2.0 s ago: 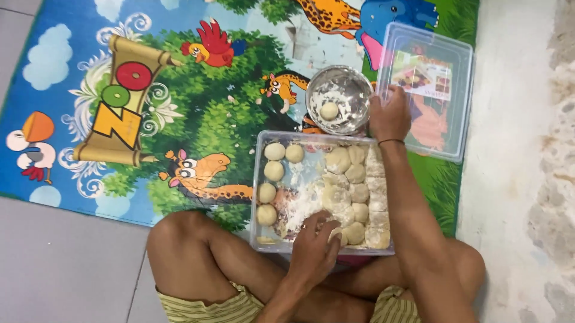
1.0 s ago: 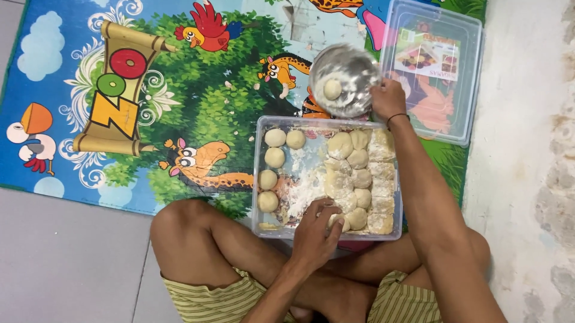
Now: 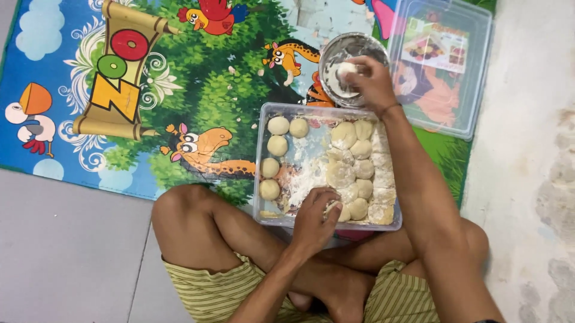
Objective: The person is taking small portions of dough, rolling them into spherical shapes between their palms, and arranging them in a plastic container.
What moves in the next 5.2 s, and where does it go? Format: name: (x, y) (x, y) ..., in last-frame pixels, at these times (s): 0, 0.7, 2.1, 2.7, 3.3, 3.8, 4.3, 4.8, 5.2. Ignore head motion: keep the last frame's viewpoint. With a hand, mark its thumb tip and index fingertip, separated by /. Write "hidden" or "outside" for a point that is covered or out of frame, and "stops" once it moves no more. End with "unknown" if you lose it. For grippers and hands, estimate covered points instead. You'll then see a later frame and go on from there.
floured dough ball: (347, 73) (336, 242) (306, 266) (302, 275) (317, 248) (312, 249) (319, 247) (333, 233) (320, 236)
left hand: (338, 209)/(339, 200) (301, 177)/(311, 177) (300, 183)/(303, 203) (299, 183)/(306, 196) (294, 180)/(295, 174) (291, 183)/(314, 202) (304, 179)/(319, 189) (295, 186)/(313, 200) (306, 179)/(314, 193)
right hand: (344, 76)/(347, 61) (338, 180)/(336, 183) (328, 188)/(317, 193) (310, 198)/(304, 204) (330, 184)/(326, 189) (327, 182)/(323, 192) (347, 186)/(338, 197) (336, 185)/(331, 191) (342, 197)/(330, 203)

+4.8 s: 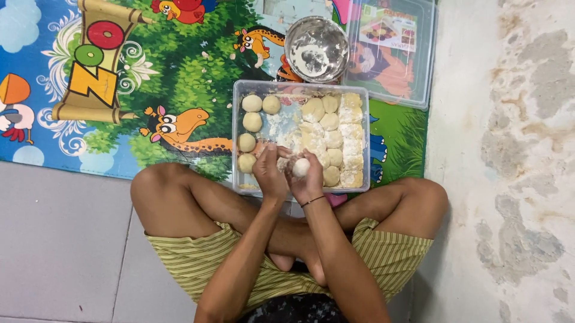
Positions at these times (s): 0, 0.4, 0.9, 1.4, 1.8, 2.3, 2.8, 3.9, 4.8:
floured dough ball: (301, 167) (289, 165) (305, 168) (283, 160) (299, 170) (285, 158) (283, 164) (277, 162) (285, 159)
left hand: (268, 146)/(286, 159) (279, 147)/(287, 158) (273, 146)/(286, 157) (274, 144)/(282, 154) (269, 142)/(282, 147) (271, 139)/(283, 147) (269, 144)/(286, 152) (263, 144)/(274, 152) (269, 145)/(278, 152)
right hand: (307, 151)/(302, 156) (310, 148)/(300, 155) (313, 146)/(307, 158) (304, 148)/(296, 149) (315, 147)/(307, 164) (295, 149)/(286, 151) (314, 149)/(298, 158) (308, 146)/(300, 145) (299, 148)/(291, 146)

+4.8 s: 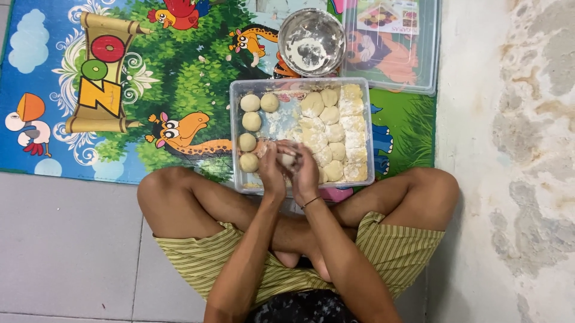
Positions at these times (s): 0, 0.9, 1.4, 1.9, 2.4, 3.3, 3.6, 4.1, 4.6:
floured dough ball: (287, 158) (294, 166) (288, 163) (305, 163) (283, 161) (281, 162) (296, 165) (290, 162) (270, 120)
left hand: (271, 145)/(280, 151) (289, 149)/(301, 158) (282, 146)/(290, 155) (275, 144)/(291, 152) (273, 144)/(282, 151) (271, 145)/(278, 152) (253, 151)/(284, 150) (283, 147)/(289, 153) (289, 125)/(289, 118)
right hand: (300, 145)/(292, 144) (305, 146)/(300, 152) (304, 143)/(298, 153) (312, 145)/(307, 152) (307, 145)/(303, 145) (299, 147)/(292, 145) (302, 148)/(299, 150) (315, 143)/(304, 149) (332, 145)/(322, 150)

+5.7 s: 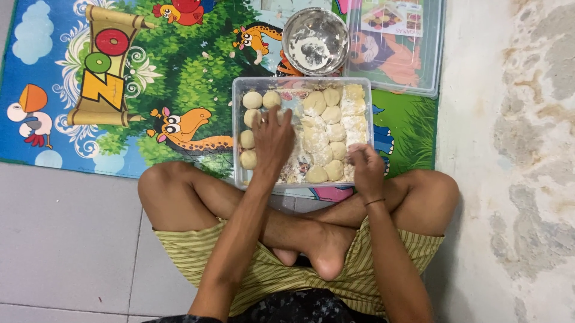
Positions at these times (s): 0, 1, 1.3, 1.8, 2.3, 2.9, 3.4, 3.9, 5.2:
soft dough portion: (316, 174) (311, 168) (312, 168) (316, 168) (313, 167) (319, 168) (316, 162) (313, 155) (354, 142)
left hand: (287, 124)/(287, 112) (313, 176)/(310, 165) (317, 177)/(308, 167) (317, 171)/(309, 164) (309, 173)/(307, 162) (317, 177)/(309, 166) (319, 178)/(306, 167) (325, 164)/(310, 155) (295, 131)/(317, 138)
right hand: (354, 149)/(350, 150) (320, 167)/(320, 165) (319, 163)/(321, 161) (316, 163)/(319, 161) (318, 163)/(319, 161) (321, 159)/(323, 159) (328, 150)/(327, 150) (320, 156)/(321, 153) (353, 154)/(348, 145)

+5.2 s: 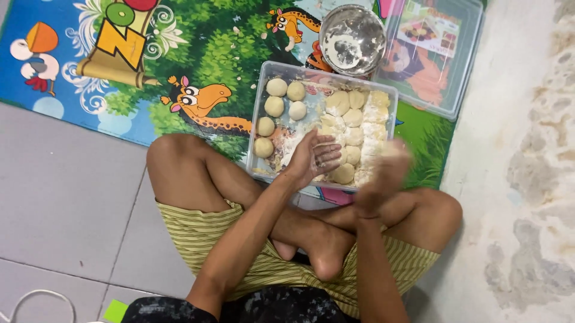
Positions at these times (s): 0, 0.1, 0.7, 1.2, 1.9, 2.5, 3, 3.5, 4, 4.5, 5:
soft dough portion: (388, 153) (318, 150) (304, 155) (337, 145) (351, 171) (329, 160) (312, 152) (310, 160) (331, 153) hidden hidden
left hand: (315, 128)/(333, 140) (315, 129)/(328, 138) (309, 126)/(303, 152) (339, 163)/(347, 163) (323, 139)/(327, 140) (307, 131)/(316, 135) (315, 159)/(316, 142) (304, 125)/(304, 149) (323, 138)/(336, 129) (341, 163)/(353, 145) (307, 143)/(311, 112)
right hand: (380, 163)/(377, 153) (330, 161)/(323, 145) (330, 151)/(321, 149) (356, 139)/(344, 149) (373, 143)/(362, 164) (282, 165)/(301, 142) (299, 156)/(325, 130) (338, 150)/(330, 144) (349, 138)/(327, 132) (363, 128)/(343, 119) (336, 137)/(320, 125)

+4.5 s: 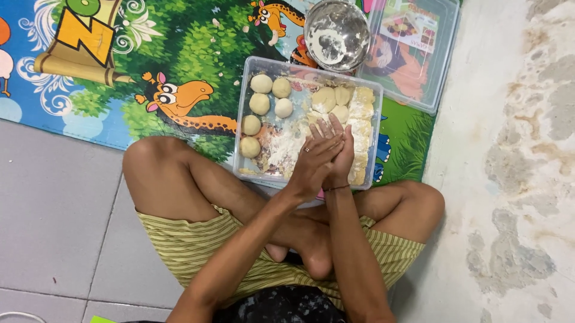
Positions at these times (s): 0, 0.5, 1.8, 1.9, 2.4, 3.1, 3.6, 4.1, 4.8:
soft dough portion: hidden hidden hidden hidden (325, 152) (310, 163) (299, 160) (317, 160) (295, 157)
left hand: (331, 163)/(343, 144) (298, 145)/(300, 112) (307, 147)/(324, 133) (313, 148)/(330, 139) (335, 154)/(334, 141) (304, 133)/(316, 147) (285, 129)/(295, 151) (317, 149)/(326, 128) (273, 124)/(264, 108)
right hand: (351, 125)/(330, 115) (325, 136)/(307, 123) (343, 137)/(344, 113) (347, 135)/(355, 116) (365, 136)/(344, 116) (336, 143)/(318, 136) (331, 140)/(313, 135) (334, 140)/(317, 134) (298, 154)/(290, 146)

